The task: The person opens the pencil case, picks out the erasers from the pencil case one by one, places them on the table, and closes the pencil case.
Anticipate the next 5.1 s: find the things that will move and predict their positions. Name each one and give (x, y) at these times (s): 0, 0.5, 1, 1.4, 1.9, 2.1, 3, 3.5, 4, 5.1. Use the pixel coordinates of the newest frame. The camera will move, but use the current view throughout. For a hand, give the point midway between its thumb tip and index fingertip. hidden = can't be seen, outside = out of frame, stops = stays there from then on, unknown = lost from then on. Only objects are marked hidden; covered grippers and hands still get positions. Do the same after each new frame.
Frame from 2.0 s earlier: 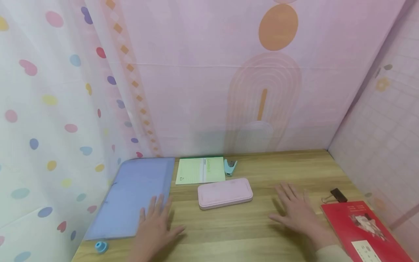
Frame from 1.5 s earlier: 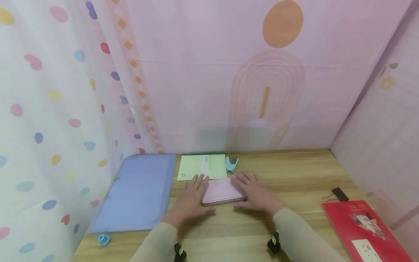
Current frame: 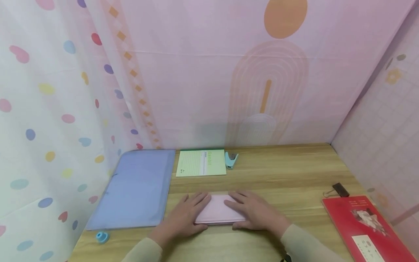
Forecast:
left hand: (200, 209) (200, 216) (200, 216) (200, 215) (196, 216) (191, 215) (191, 221) (190, 219) (191, 216) (192, 214)
right hand: (219, 212) (219, 218) (219, 218) (219, 218) (225, 217) (232, 216) (233, 196) (231, 186) (230, 184) (201, 209)

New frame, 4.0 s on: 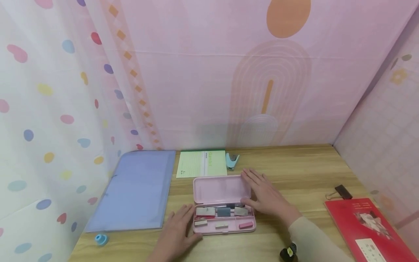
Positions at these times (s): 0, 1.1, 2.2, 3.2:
long white eraser: (206, 211) (205, 211) (261, 174) (270, 169)
right hand: (231, 186) (201, 211) (256, 176) (265, 169)

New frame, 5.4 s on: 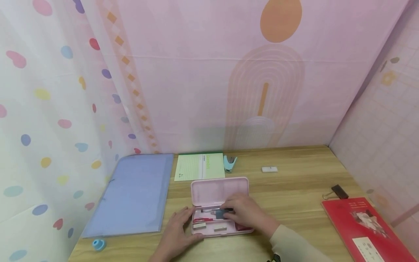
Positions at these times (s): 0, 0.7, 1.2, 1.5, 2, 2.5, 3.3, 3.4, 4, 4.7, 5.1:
blue eraser: (222, 214) (222, 211) (268, 185) (272, 181) stops
wide off-white eraser: (239, 213) (239, 213) (239, 213) (239, 213) (239, 213) (239, 213) (239, 213) (239, 213) (238, 213) (244, 209) (274, 192)
right hand: (212, 211) (212, 208) (257, 183) (262, 179) (261, 176) (259, 178) (259, 184) (256, 191) (228, 210) (234, 206) (262, 191)

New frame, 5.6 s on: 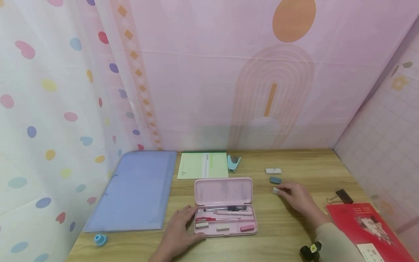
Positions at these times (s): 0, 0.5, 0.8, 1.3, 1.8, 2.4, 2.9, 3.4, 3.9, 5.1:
pink eraser: (247, 228) (247, 228) (247, 228) (247, 228) (247, 228) (246, 228) (245, 228) (265, 205) (282, 199) (281, 204)
right hand: (265, 189) (265, 189) (265, 190) (265, 190) (259, 201) (235, 225) (235, 225) (254, 204) (269, 197) (268, 201)

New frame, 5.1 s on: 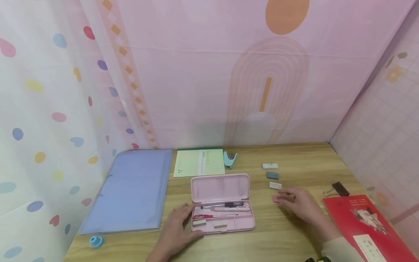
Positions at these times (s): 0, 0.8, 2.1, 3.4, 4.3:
small thin white eraser: (220, 226) (219, 225) (292, 178) (293, 183) (295, 183)
right hand: (265, 196) (208, 223) (281, 175) (282, 180) (203, 216)

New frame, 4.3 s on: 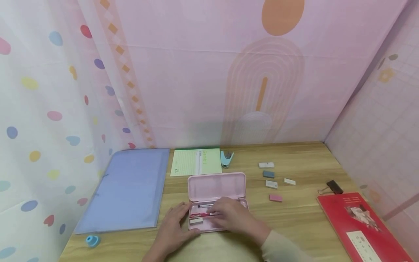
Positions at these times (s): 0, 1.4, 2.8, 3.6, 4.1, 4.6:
pink pencil case: (218, 203) (218, 203) (218, 203) (219, 203) (219, 205) (220, 216)
small thin white eraser: (196, 221) (243, 200) (289, 191) (293, 192) stops
left hand: (188, 214) (189, 217) (189, 218) (183, 185) (184, 188) (188, 226)
right hand: (200, 215) (230, 201) (278, 189) (234, 175) (233, 182) (232, 209)

